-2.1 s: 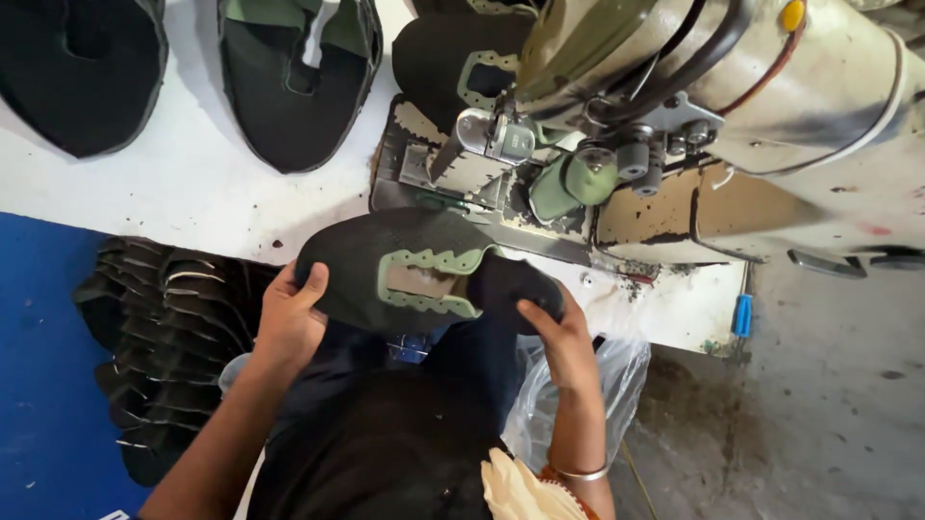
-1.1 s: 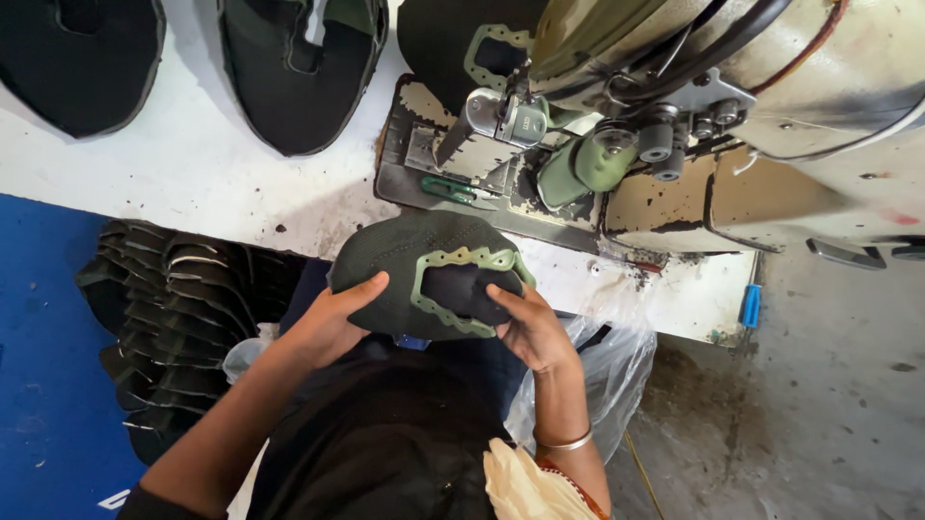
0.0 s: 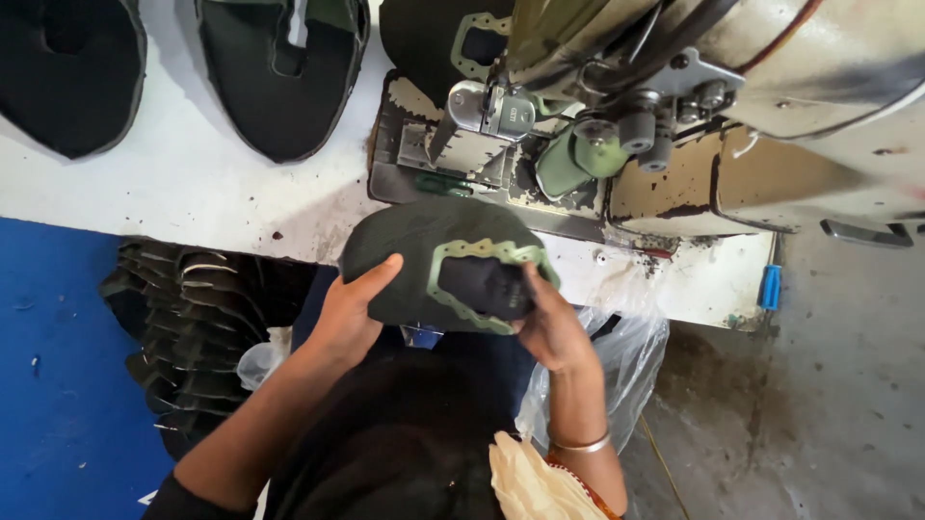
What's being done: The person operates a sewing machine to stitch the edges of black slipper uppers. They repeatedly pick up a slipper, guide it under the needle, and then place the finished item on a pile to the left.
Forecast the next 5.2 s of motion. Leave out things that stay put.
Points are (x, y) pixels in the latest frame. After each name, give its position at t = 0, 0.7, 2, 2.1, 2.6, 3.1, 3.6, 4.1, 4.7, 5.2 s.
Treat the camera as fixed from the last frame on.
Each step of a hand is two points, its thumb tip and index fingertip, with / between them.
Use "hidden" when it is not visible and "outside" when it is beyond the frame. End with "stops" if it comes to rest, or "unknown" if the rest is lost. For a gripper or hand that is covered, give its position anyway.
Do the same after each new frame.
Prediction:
black shoe upper with green eyelet trim: (441, 266) (492, 79) (484, 78) (487, 83) (496, 59) (483, 63) (496, 76) (472, 29) outside outside
black and green shoe tongue: (481, 287) (536, 158) (523, 138) (529, 140) hidden hidden hidden hidden hidden hidden
black and green shoe tongue: (597, 149) (597, 149) (597, 149) (597, 149) (597, 149) (597, 149) (597, 149) (597, 149) (597, 149) (558, 155)
sewing machine reverse lever: (867, 234) (867, 234) (819, 228) (848, 227) (869, 209) (816, 220) (866, 231) stops
left hand: (393, 260)/(410, 244) (453, 100)/(460, 85) (476, 163)/(474, 151) (478, 163)/(476, 153) (487, 124)/(472, 95) (479, 133)/(464, 103) (478, 97)/(471, 93) (490, 65)/(491, 85) outside (451, 82)/(414, 51)
right hand: (533, 264)/(505, 263) (635, 132)/(586, 121) (730, 214)/(740, 227) (753, 207)/(761, 222) (774, 195)/(769, 220) (751, 222)/(754, 236) outside outside outside (573, 169)/(605, 139)

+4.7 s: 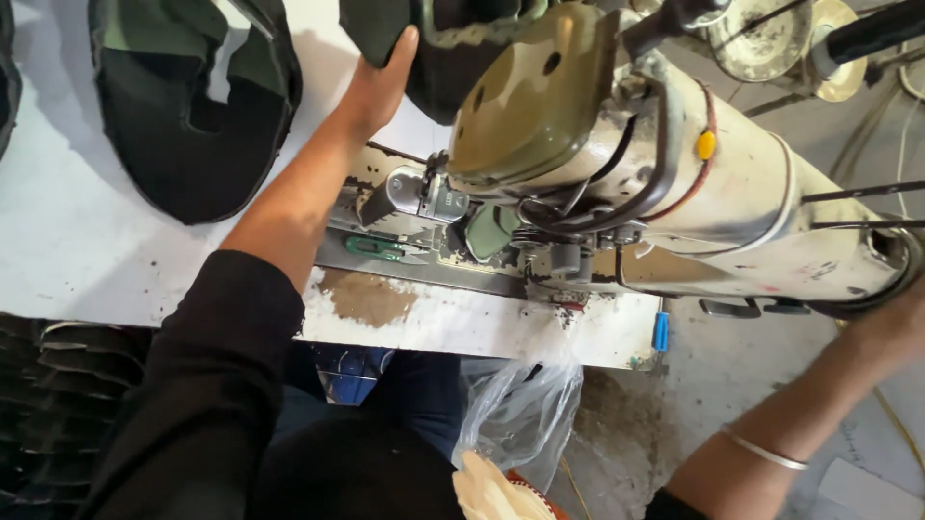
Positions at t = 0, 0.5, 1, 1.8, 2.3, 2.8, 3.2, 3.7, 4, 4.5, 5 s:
black shoe upper with green eyelet trim: (412, 26) (386, 75) stops
black shoe upper with green eyelet trim: (195, 101) (195, 101) (171, 56) (312, 321) (333, 338) (339, 343) (352, 335) (405, 200) (410, 178) (389, 178) (390, 179)
black and green shoe tongue: (493, 231) (493, 217) (515, 234) (438, 331) (393, 344) (388, 346) (400, 345) (472, 224) (467, 205) (457, 201) (458, 190)
sewing machine reverse lever: (730, 308) (730, 308) (730, 308) (730, 308) (730, 308) (730, 308) (730, 308) (730, 308) (730, 308) (730, 308) (680, 291)
left hand: (407, 37)/(414, 21) (385, 136)/(348, 102) (157, 181)/(154, 125) (215, 308)/(234, 286) (274, 330)/(313, 309) (294, 340)/(319, 311) (303, 325)/(321, 300) (376, 190)/(387, 166) (377, 169)/(385, 146) (396, 215)/(397, 198) (396, 213)/(394, 193)
right hand: (915, 280)/(908, 289) (503, 215)/(531, 189) (544, 274)/(546, 262) (443, 329)/(440, 305) (419, 337)/(405, 312) (409, 330)/(397, 307) (447, 315)/(421, 307) (536, 211)/(497, 203) (560, 193)/(530, 178) (642, 271)/(651, 264) (625, 280)/(657, 293)

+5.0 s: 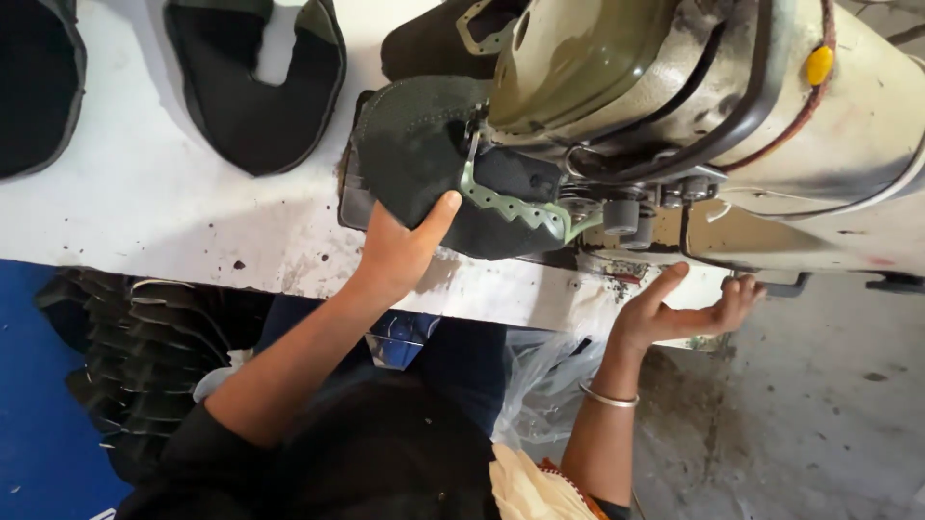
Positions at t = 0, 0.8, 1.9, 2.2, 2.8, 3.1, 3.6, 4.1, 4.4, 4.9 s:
black shoe upper with green eyelet trim: (451, 169) (473, 168) (461, 151) (474, 134) (476, 22) (472, 14) stops
black shoe upper with green eyelet trim: (257, 79) (257, 79) (257, 79) (257, 79) (257, 79) (257, 79) (227, 56) (300, 258) (369, 295) (377, 325)
black and green shoe tongue: (543, 204) (543, 204) (543, 204) (543, 204) (543, 204) (543, 204) (554, 189) (557, 313) (493, 322) (443, 343)
sewing machine reverse lever: (769, 286) (830, 278) (841, 289) stops
left hand: (450, 200)/(448, 178) (464, 169)/(453, 129) (448, 131)/(453, 118) (459, 130)/(465, 121) (461, 40)/(448, 17) (420, 96)/(378, 63) (277, 173)/(232, 120) (216, 279)/(217, 249) (285, 308)/(300, 283) (322, 335)/(360, 308)
right hand: (698, 270)/(735, 285) (760, 252)/(812, 273) unknown

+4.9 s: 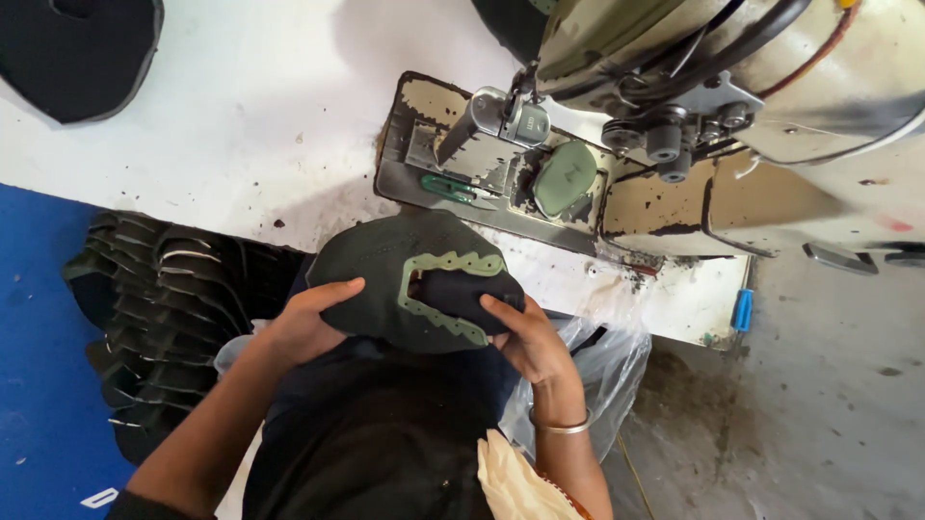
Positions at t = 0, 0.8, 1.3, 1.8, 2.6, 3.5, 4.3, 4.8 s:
black shoe upper with green eyelet trim: (409, 279) (415, 276) (491, 195) (518, 98) (509, 94) (519, 87) (524, 67) (513, 86)
black and green shoe tongue: (470, 296) (456, 297) (531, 254) (553, 157) (549, 152) hidden hidden hidden
sewing machine reverse lever: (840, 259) (840, 259) (840, 259) (840, 259) (840, 259) (832, 252) (847, 241) (847, 241)
left hand: (358, 284)/(392, 266) (364, 268)/(391, 250) (423, 201)/(442, 187) (467, 97)/(475, 85) (486, 155)/(482, 133) (498, 139)/(487, 106) (503, 122)/(496, 97) (484, 102)/(492, 102)
right hand: (487, 300)/(476, 281) (483, 284)/(467, 268) (587, 243)/(555, 225) (640, 142)/(594, 130) (743, 238)/(781, 234) (788, 250)/(806, 253) outside unknown

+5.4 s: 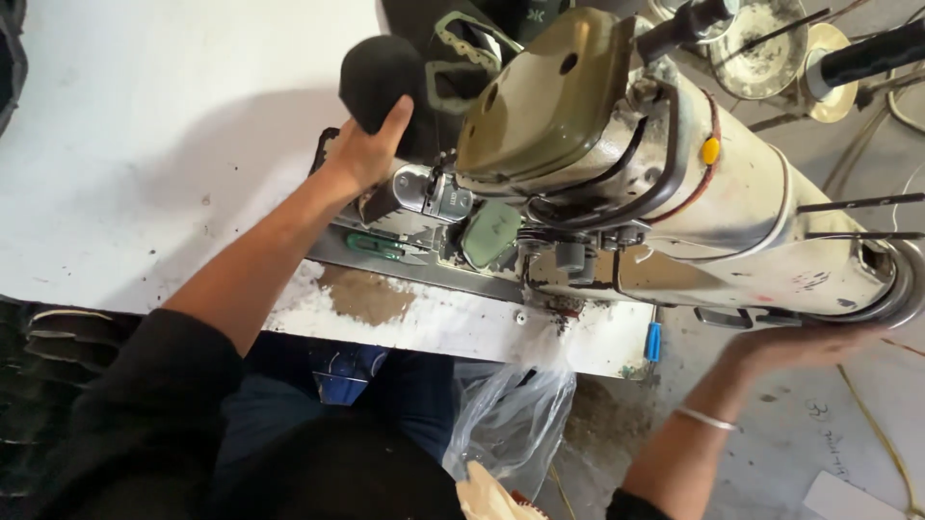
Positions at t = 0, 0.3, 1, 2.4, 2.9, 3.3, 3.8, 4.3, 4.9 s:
black shoe upper with green eyelet trim: (405, 90) (428, 107) hidden (426, 89) stops
stack of black shoe uppers: (9, 65) (9, 65) (9, 65) (9, 65) outside outside outside outside outside
bunch of black and green shoe tongues: hidden hidden hidden hidden (519, 421) (581, 400) (489, 253) (482, 262) (482, 262)
sewing machine handwheel: (893, 289) (848, 281) hidden hidden hidden (866, 293) stops
left hand: (407, 106)/(406, 101) (399, 127)/(362, 95) (336, 244)/(317, 210) (343, 234)/(331, 206) (22, 12)/outside unknown
right hand: (881, 318)/(886, 292) (864, 322)/(874, 299) (486, 374)/(493, 364) (487, 365)/(510, 353) (507, 418)/(537, 395) (582, 402)/(615, 375) (489, 234)/(548, 221) (518, 275)/(554, 260) (476, 379)/(487, 366)

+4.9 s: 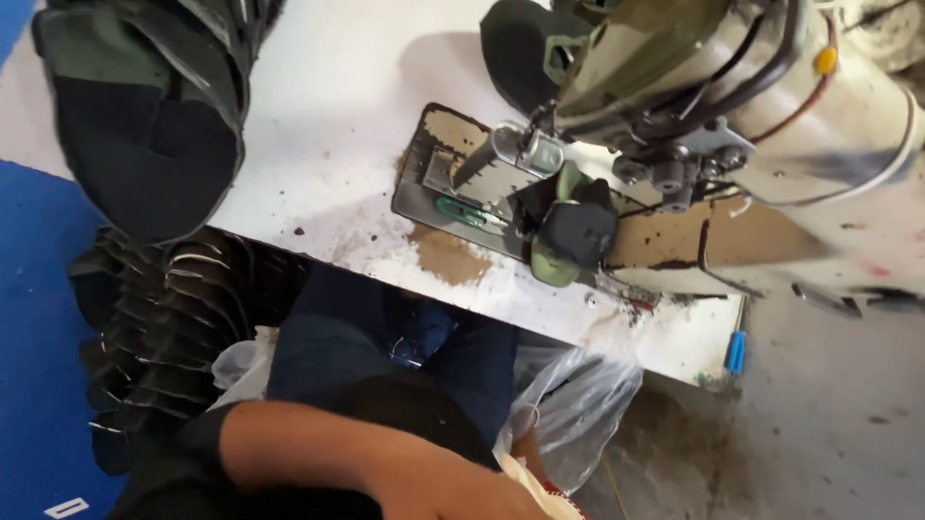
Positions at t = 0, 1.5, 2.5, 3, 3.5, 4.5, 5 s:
black shoe upper with green eyelet trim: (137, 130) (387, 293) (427, 295) (426, 297) (419, 294) (429, 295) (507, 210)
black and green shoe tongue: hidden (555, 340) (463, 330) (467, 325) (458, 317) (462, 324) (549, 252)
left hand: (558, 438)/(599, 422) (304, 279)/(309, 267) (376, 298)/(403, 279) (372, 296)/(401, 288) (369, 299)/(395, 288) (382, 286)/(397, 271) (477, 195)/(486, 175)
right hand: (532, 372)/(545, 362) (567, 357)/(581, 326) (480, 334)/(481, 296) (486, 327)/(475, 301) (475, 319)/(467, 290) (499, 313)/(474, 305) (604, 251)/(573, 230)

